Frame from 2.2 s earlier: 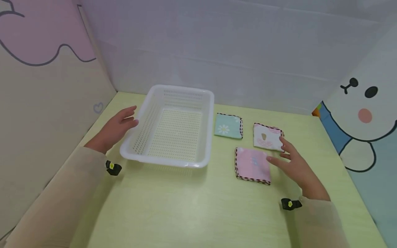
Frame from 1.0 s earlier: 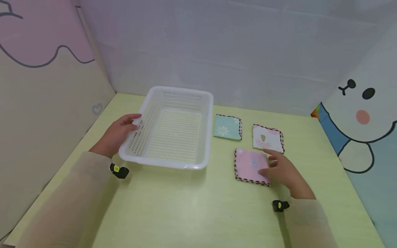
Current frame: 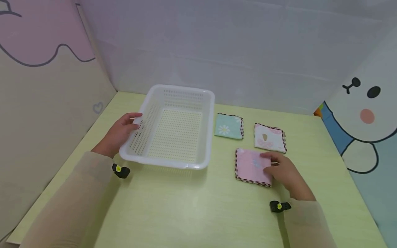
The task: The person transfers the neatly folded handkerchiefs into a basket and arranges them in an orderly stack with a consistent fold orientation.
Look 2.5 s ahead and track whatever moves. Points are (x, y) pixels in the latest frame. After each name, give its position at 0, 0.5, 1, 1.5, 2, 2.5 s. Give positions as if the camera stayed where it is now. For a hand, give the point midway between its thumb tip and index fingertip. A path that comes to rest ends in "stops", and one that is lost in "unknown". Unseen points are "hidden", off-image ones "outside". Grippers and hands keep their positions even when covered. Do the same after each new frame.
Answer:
pink folded handkerchief: (254, 167) (254, 161) (254, 159) (254, 156) (252, 152) (245, 148)
right hand: (261, 162) (263, 155) (264, 150) (265, 147) (263, 143) (255, 139)

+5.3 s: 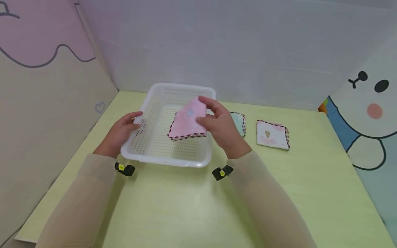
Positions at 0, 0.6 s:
pink folded handkerchief: (189, 121) (176, 115)
right hand: (196, 108) (182, 99)

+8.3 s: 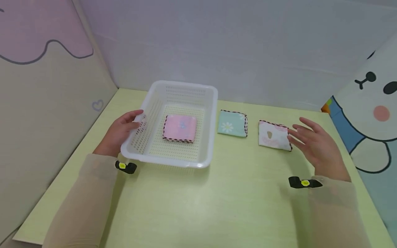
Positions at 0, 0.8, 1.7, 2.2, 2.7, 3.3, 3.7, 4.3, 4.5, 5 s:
right hand: (299, 121) (310, 127) (302, 131) (299, 130) (296, 127) (289, 130) (283, 132) (280, 132) stops

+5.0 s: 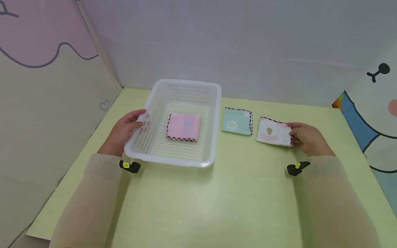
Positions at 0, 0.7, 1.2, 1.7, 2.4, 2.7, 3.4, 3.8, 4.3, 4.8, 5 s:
white patterned folded handkerchief: (275, 132) (274, 132) (274, 129) (276, 122) (262, 117) (256, 113) (237, 110) (223, 107) (211, 106) (200, 108) (197, 110)
right hand: (287, 128) (283, 128) (284, 123) (287, 115) (272, 110) (267, 107) (249, 103) (235, 99) (222, 99) (210, 101) (207, 102)

